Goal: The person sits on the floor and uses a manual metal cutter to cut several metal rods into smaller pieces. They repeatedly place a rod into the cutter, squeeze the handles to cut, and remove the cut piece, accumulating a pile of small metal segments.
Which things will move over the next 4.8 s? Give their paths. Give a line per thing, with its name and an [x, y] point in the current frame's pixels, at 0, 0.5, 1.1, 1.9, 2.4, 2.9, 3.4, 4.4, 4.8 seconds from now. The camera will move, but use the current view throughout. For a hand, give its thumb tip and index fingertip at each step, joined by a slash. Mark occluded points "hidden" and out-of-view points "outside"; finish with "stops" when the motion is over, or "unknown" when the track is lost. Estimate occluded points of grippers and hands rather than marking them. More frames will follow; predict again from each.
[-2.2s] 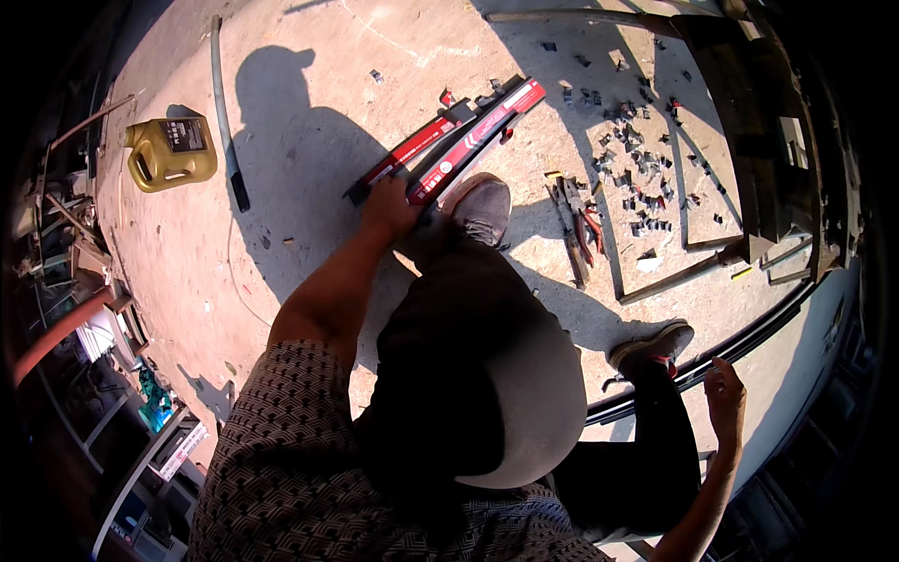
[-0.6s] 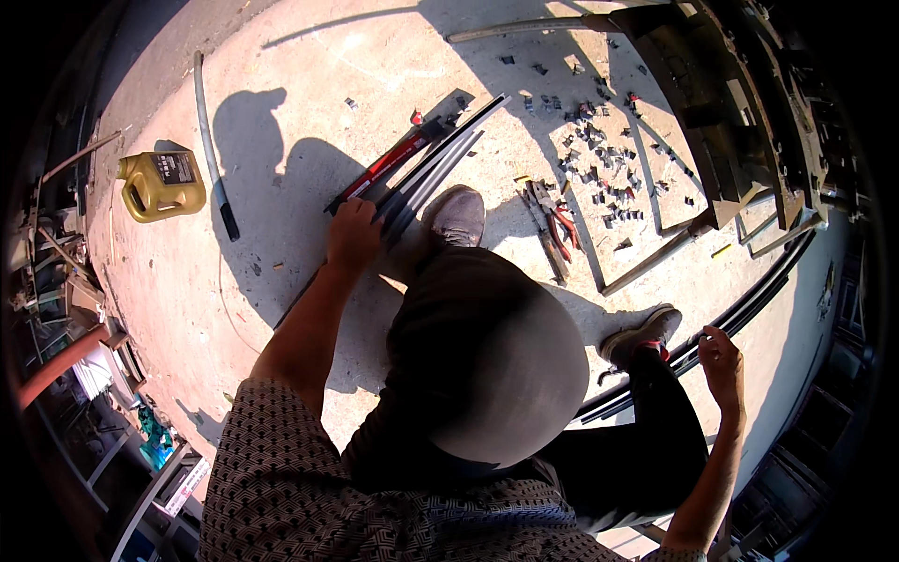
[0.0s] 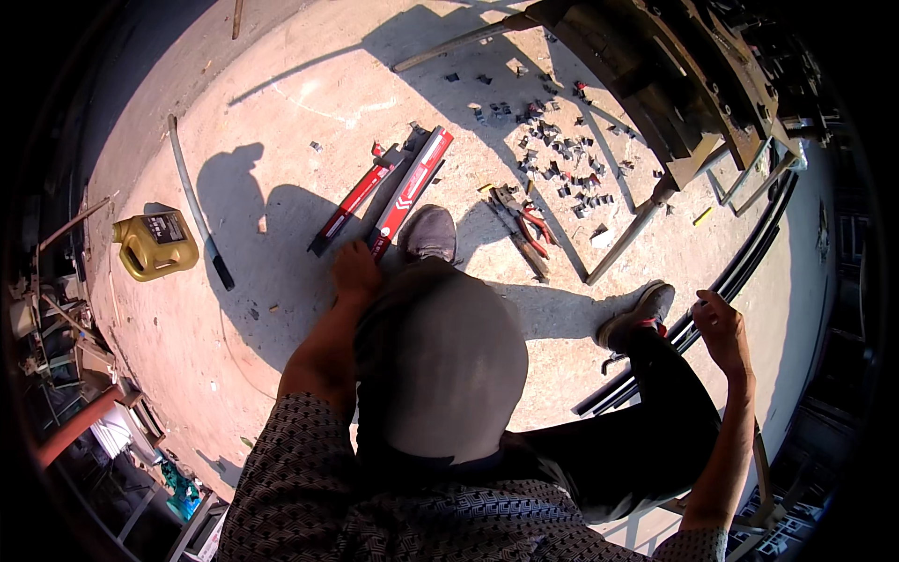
long grey metal strip with red printed film: [398, 211] [397, 212] [399, 202] [397, 225] [392, 224] [368, 202] [384, 157] [442, 171] [471, 210]
bundle of long metal profiles: [377, 232] [383, 235] [421, 250] [394, 239] [395, 243] [636, 340] stops
left hand: [368, 259]/[361, 250] [372, 259]/[361, 253] [360, 257]/[357, 256] [378, 283]/[360, 277] [381, 281]/[369, 279] [350, 236]/[369, 251] [384, 175]/[380, 200] [454, 187]/[418, 180] [473, 235]/[446, 230]
right hand: [699, 310]/[700, 295] [699, 309]/[700, 294] [706, 304]/[709, 286] [700, 308]/[702, 293] [701, 303]/[703, 289] [709, 298]/[711, 276] [716, 313]/[720, 288] [677, 305]/[674, 284] [613, 189]/[593, 202]

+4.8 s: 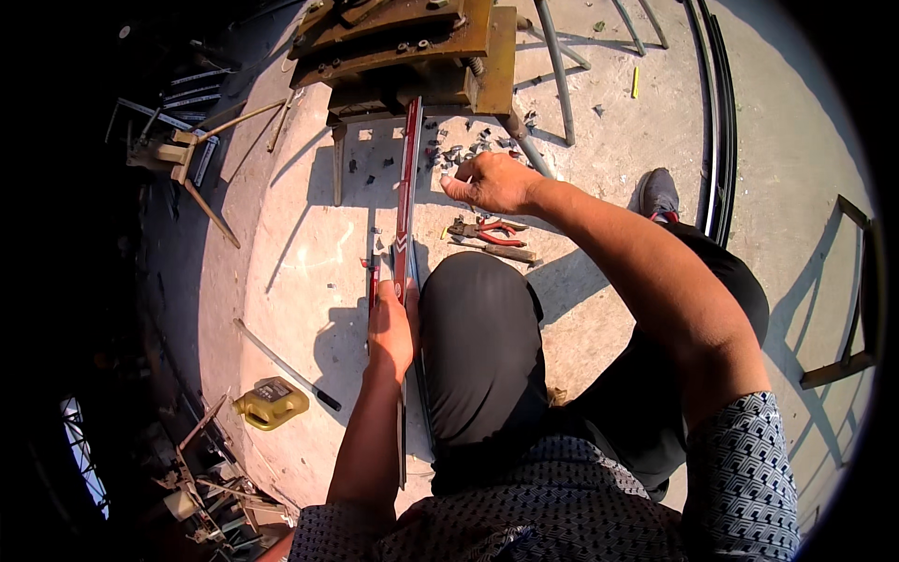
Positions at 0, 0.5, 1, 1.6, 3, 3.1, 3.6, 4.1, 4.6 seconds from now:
long grey metal strip with red printed film: [400, 270] [406, 276] [407, 278] [412, 280] [415, 279] [417, 280] [415, 273] [404, 274] [412, 274]
left hand: [409, 285]/[399, 292] [414, 291]/[404, 302] [418, 297]/[401, 305] [425, 300]/[401, 305] [429, 300]/[414, 312] [432, 299]/[417, 315] [424, 304]/[406, 302] [414, 292]/[397, 296] [423, 303]/[406, 301]
right hand: [441, 184]/[465, 193] [409, 167]/[424, 195] [407, 167]/[421, 196] [411, 162]/[422, 196] [411, 157]/[428, 192] stops

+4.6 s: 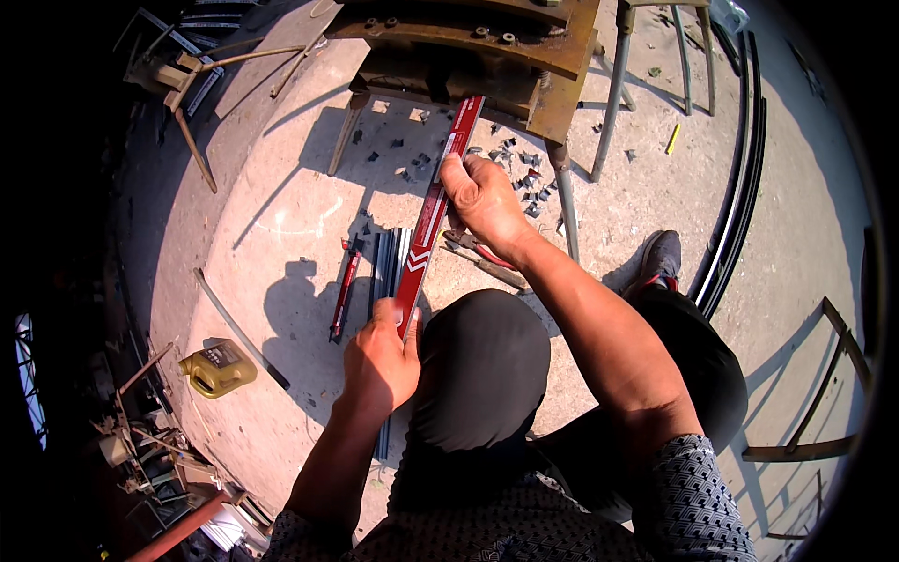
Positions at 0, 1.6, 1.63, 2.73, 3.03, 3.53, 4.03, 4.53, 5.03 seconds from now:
long grey metal strip with red printed film: [409, 288] [375, 364] [376, 366] [381, 358] [384, 355] [383, 352] [375, 347] [398, 297] [413, 284]
left hand: [413, 321]/[393, 313] [400, 345]/[373, 348] [400, 345]/[373, 347] [397, 346]/[367, 339] [388, 354]/[366, 341] [387, 363]/[361, 344] [397, 341]/[377, 326] [416, 305]/[419, 291] [431, 291]/[430, 283]
right hand: [443, 157]/[449, 192] [393, 280]/[364, 254] [392, 280]/[360, 255] [437, 265]/[391, 248] [449, 237]/[421, 203] [426, 284]/[416, 269] [382, 277]/[403, 258] [420, 191]/[428, 203] [436, 171]/[447, 192]

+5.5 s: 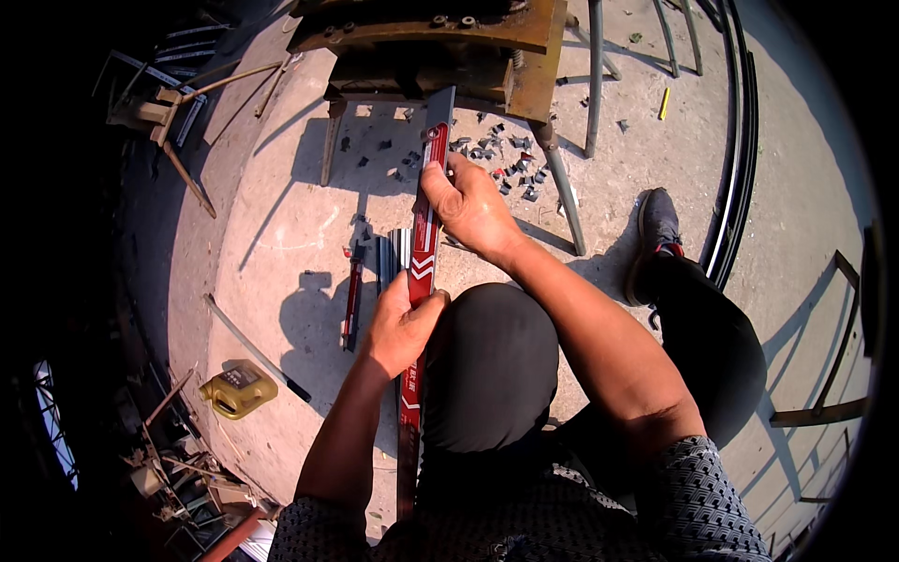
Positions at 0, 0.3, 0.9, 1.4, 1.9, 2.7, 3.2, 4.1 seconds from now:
left hand: [441, 293]/[439, 282] [443, 294]/[441, 284] [429, 293]/[424, 290] [433, 298]/[428, 296] [420, 295]/[421, 281] [431, 304]/[426, 293] [434, 303]/[428, 299] [426, 308]/[420, 301]
right hand: [427, 166]/[440, 185] [430, 164]/[436, 183] [424, 164]/[434, 175] [419, 147]/[420, 164] [416, 147]/[418, 161] [415, 152]/[418, 161] stops

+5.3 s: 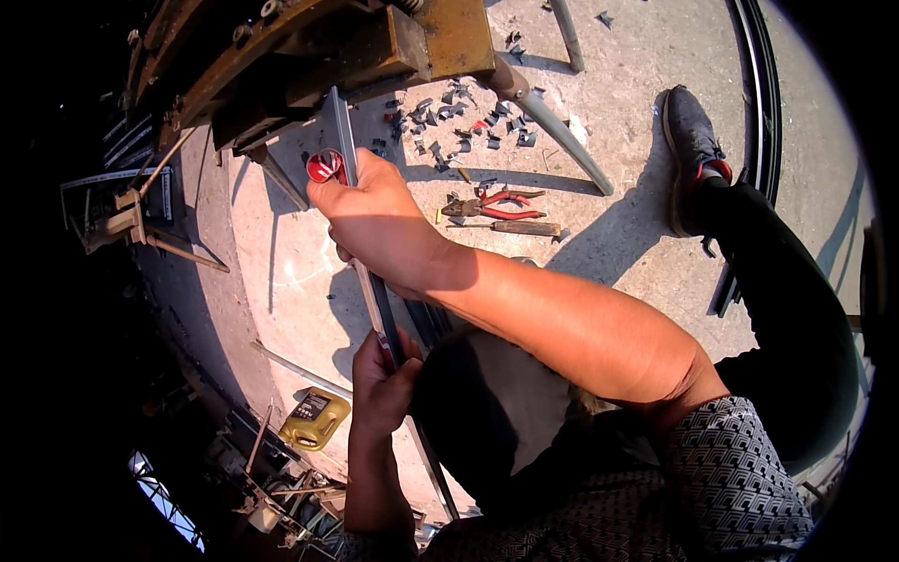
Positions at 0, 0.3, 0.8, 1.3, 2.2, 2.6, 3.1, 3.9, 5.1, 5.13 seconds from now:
long grey metal strip with red printed film: [382, 312] [385, 318] [388, 321] [384, 323] [388, 324] [382, 334] [384, 336] [391, 334] stops
left hand: [419, 358]/[405, 348] [422, 361]/[409, 350] [428, 350]/[413, 343] [421, 347]/[404, 340] [434, 372]/[412, 365] [424, 389]/[408, 379] [426, 404]/[407, 395] [436, 393]/[413, 381] stops
right hand: [314, 181]/[327, 192] [318, 170]/[336, 192] [321, 158]/[335, 186] [328, 155]/[344, 186] stops

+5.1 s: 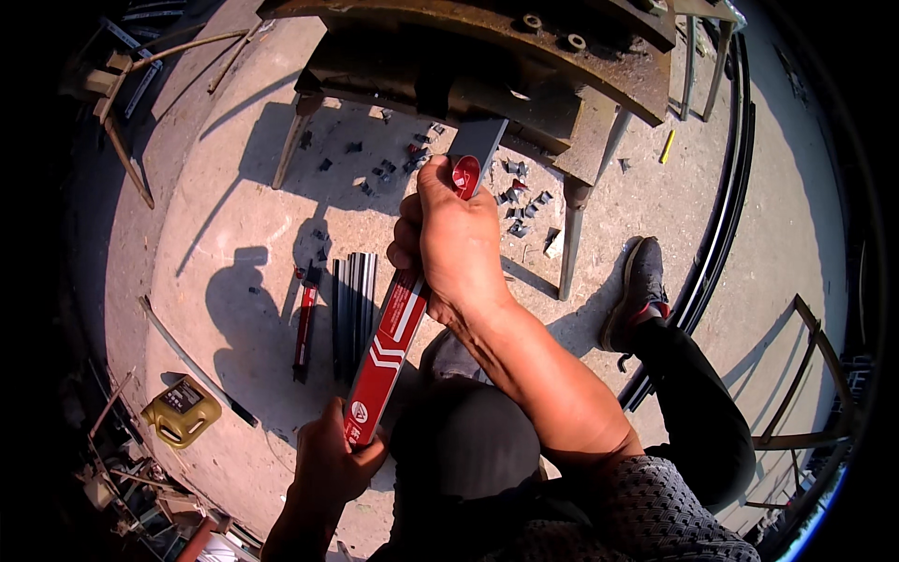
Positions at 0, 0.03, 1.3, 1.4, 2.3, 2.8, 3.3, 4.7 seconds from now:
long grey metal strip with red printed film: [384, 362] [384, 362] [372, 354] [375, 351] [383, 347] [368, 335] [328, 312] [346, 457]
left hand: [387, 437]/[356, 418] [388, 437]/[357, 418] [374, 419]/[360, 403] [373, 412]/[359, 399] [380, 402]/[366, 396] [371, 374]/[369, 356] [332, 376]/[338, 370] [358, 519]/[377, 495]
right hand: [427, 155]/[427, 194] [427, 154]/[426, 194] [426, 151]/[424, 188] [430, 151]/[427, 185] [425, 148]/[415, 179] [489, 408]/[500, 399] [464, 479]/[463, 472] [532, 418]/[511, 395]

